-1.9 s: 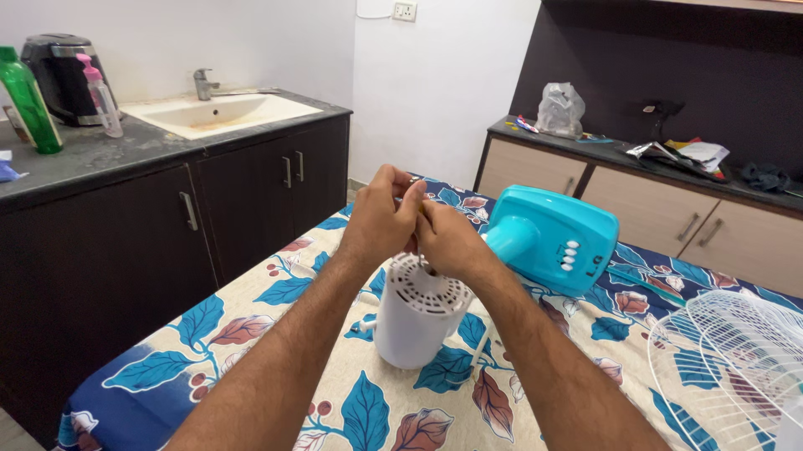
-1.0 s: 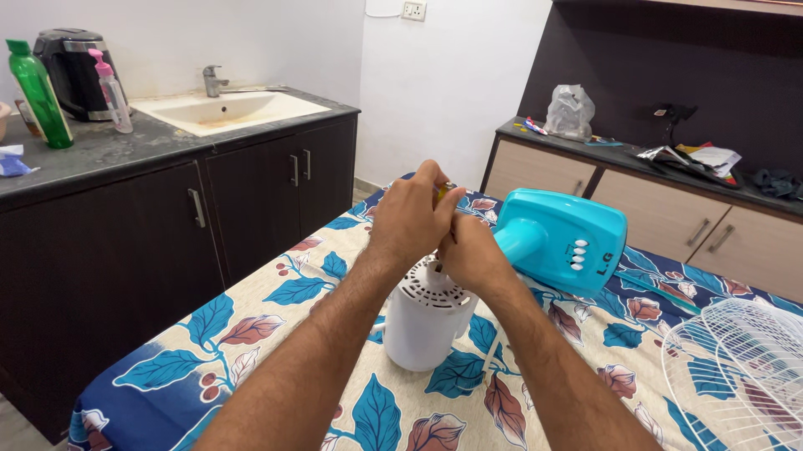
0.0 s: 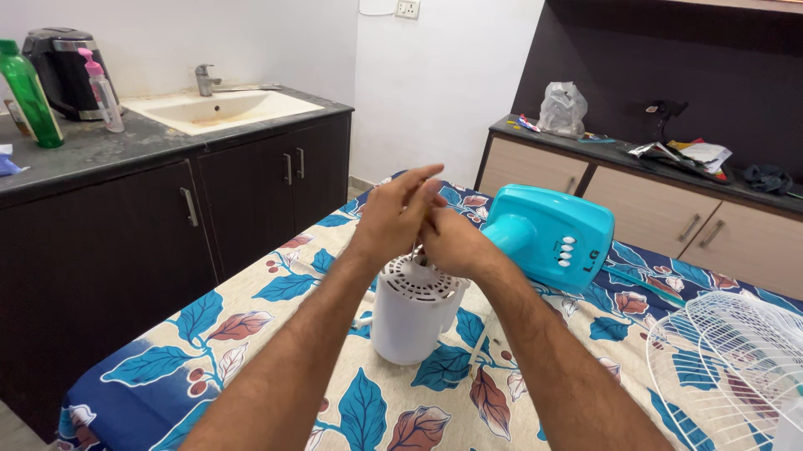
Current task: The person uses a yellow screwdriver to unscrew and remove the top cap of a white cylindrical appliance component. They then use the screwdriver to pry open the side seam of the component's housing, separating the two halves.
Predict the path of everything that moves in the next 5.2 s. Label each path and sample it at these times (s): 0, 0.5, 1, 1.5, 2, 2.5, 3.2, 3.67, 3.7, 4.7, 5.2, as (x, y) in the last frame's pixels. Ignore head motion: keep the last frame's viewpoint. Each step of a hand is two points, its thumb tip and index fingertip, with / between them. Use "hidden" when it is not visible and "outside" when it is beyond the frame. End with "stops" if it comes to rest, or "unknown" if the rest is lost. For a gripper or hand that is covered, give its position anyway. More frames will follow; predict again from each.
yellow screwdriver: (420, 225) (419, 222) (417, 208) (422, 223) (427, 206) (419, 224) (418, 222) (413, 216) (414, 216) (426, 229) (461, 233)
teal table fan with white motor housing: (414, 309) (414, 309) (414, 309) (414, 309) (414, 309) (414, 309) (414, 309) (414, 309) (414, 309) (421, 316) (450, 344)
left hand: (439, 184)/(438, 177) (440, 190)/(431, 178) (437, 188)/(413, 188) (433, 195)/(434, 186) (455, 192)/(425, 191) (441, 191)/(426, 190) (429, 183)/(430, 185) (436, 181)/(411, 192) (436, 182)/(411, 192) (447, 191)/(431, 190) (494, 214)/(479, 203)
right hand: (416, 218)/(408, 224) (418, 227)/(409, 235) (415, 226)/(405, 238) (416, 230)/(415, 216) (419, 231)/(417, 237) (413, 232)/(410, 238) (409, 232)/(410, 228) (409, 224)/(410, 214) (408, 224)/(409, 214) (443, 237)/(430, 245) (469, 252)/(454, 261)

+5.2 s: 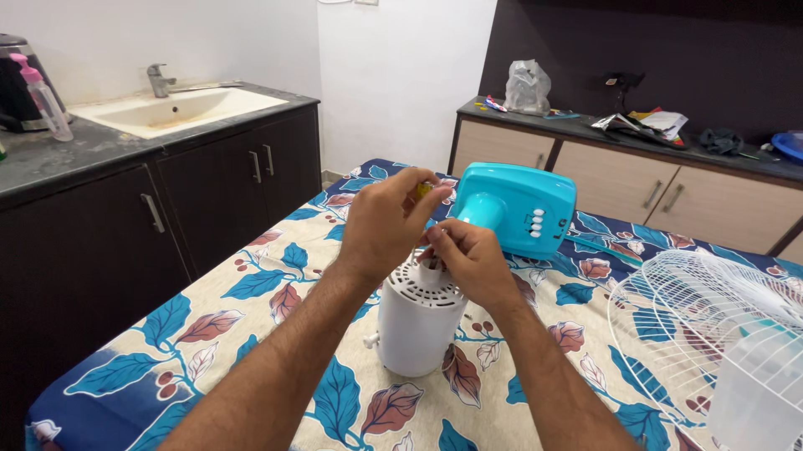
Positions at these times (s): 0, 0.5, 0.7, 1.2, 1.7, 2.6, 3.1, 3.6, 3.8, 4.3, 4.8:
left hand: (447, 191)/(434, 182) (415, 191)/(414, 178) (408, 214)/(410, 202) (434, 178)/(443, 161) (434, 181)/(437, 169) (435, 187)/(440, 170) (434, 191)/(429, 179) (426, 185)/(429, 173) (428, 185)/(415, 184) (430, 184)/(415, 181) (434, 185)/(425, 188)
right hand: (431, 231)/(418, 241) (412, 231)/(415, 221) (422, 224)/(421, 216) (424, 223)/(427, 221) (420, 223)/(424, 222) (422, 222)/(427, 223) (410, 229)/(417, 228) (405, 225)/(405, 232) (402, 223)/(407, 230) (401, 226)/(402, 230) (403, 228)/(399, 242)

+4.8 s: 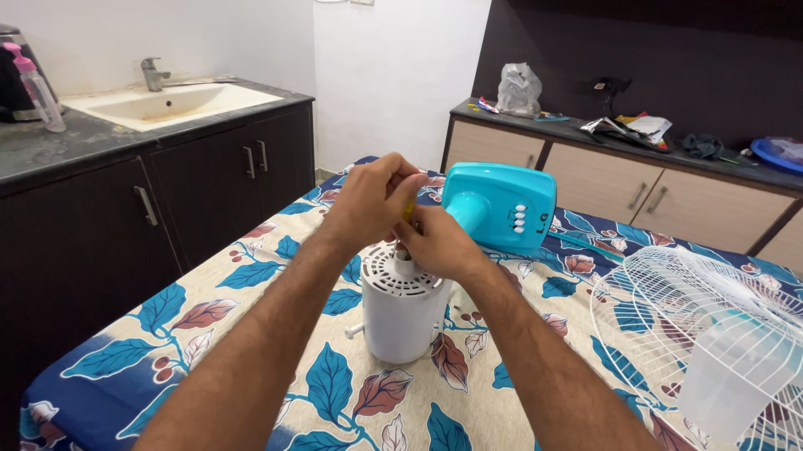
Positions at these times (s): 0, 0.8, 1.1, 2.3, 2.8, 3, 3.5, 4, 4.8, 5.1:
yellow screwdriver: (408, 212) (390, 208) (393, 207) (434, 207) (448, 215) (464, 217) (468, 219) (434, 210) (478, 263) (493, 303)
teal table fan with white motor housing: (403, 306) (403, 306) (403, 306) (421, 312) (427, 315) (423, 306) (423, 286) (392, 283) (422, 304) (403, 303)
left hand: (423, 179)/(414, 182) (397, 173)/(378, 169) (405, 178)/(385, 169) (454, 300)/(400, 248) (446, 334)/(422, 247) (436, 327)/(416, 240) (460, 316)/(381, 247) (413, 310)/(364, 227) (443, 368)/(433, 264) (414, 382)/(443, 293)
right hand: (393, 221)/(389, 236) (380, 218)/(378, 223) (389, 212)/(387, 213) (420, 222)/(429, 177) (441, 224)/(443, 190) (461, 227)/(458, 191) (459, 219)/(472, 202) (429, 200)/(433, 190) (501, 271)/(489, 258) (514, 312)/(500, 304)

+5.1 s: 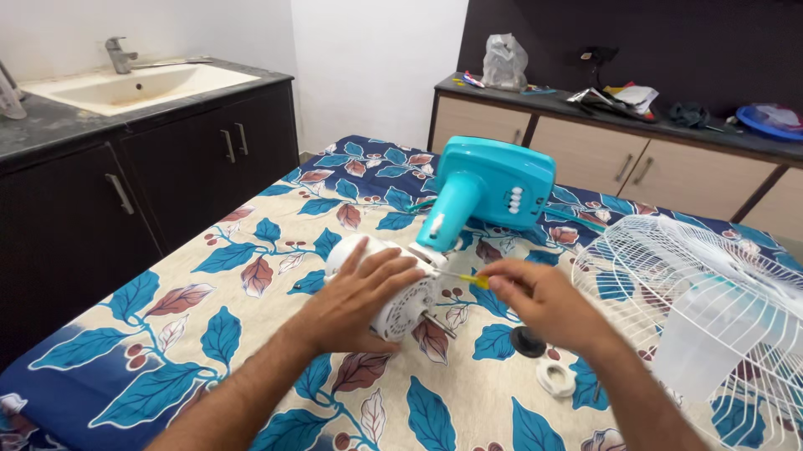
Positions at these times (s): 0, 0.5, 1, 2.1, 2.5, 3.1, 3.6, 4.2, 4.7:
yellow screwdriver: (474, 279) (455, 309) (449, 316) (443, 320) (444, 322) (436, 321) (435, 320) stops
teal table fan with white motor housing: (383, 282) (394, 285) (395, 294) (387, 291) stops
left hand: (397, 359)/(423, 271) (400, 326)/(419, 269) (399, 330)/(416, 271) stops
right hand: (494, 287)/(481, 280) (466, 319)/(459, 308) (457, 325)/(453, 312) (453, 331)/(449, 318) (451, 333)/(449, 318) (453, 328)/(452, 327) (449, 328)/(451, 336) (443, 315)/(456, 334) (437, 323)/(453, 334)

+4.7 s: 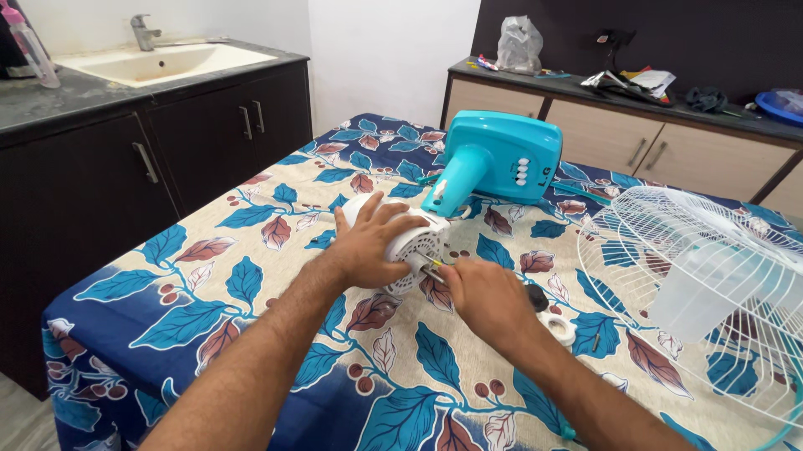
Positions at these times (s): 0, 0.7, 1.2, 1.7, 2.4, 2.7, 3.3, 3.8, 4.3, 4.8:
right hand: (441, 268)/(456, 281) (439, 276)/(460, 277) (436, 274)/(456, 276) (445, 253)/(459, 276) (439, 270)/(455, 266) (439, 262)/(449, 282) (436, 264)/(458, 263) (436, 273)/(461, 273) (437, 259)/(460, 281) (438, 257)/(463, 285)

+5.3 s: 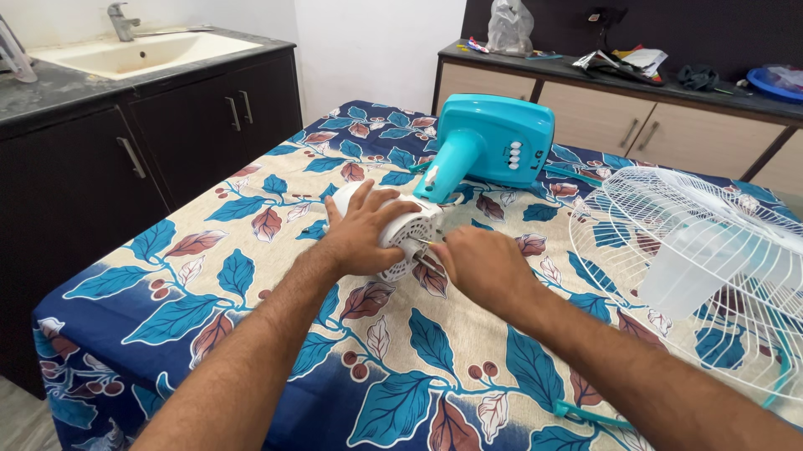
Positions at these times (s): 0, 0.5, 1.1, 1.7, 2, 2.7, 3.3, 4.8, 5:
yellow screwdriver: (429, 244) (431, 242) (424, 246) (431, 244) (430, 243) (425, 244) (427, 241) (431, 216) (450, 225)
right hand: (429, 247)/(453, 256) (428, 252)/(452, 245) (425, 243)/(449, 257) (422, 260)/(452, 250) (426, 254)/(451, 247) (422, 244)/(450, 248) (427, 254)/(448, 243) (425, 227)/(440, 217) (431, 236)/(448, 242)

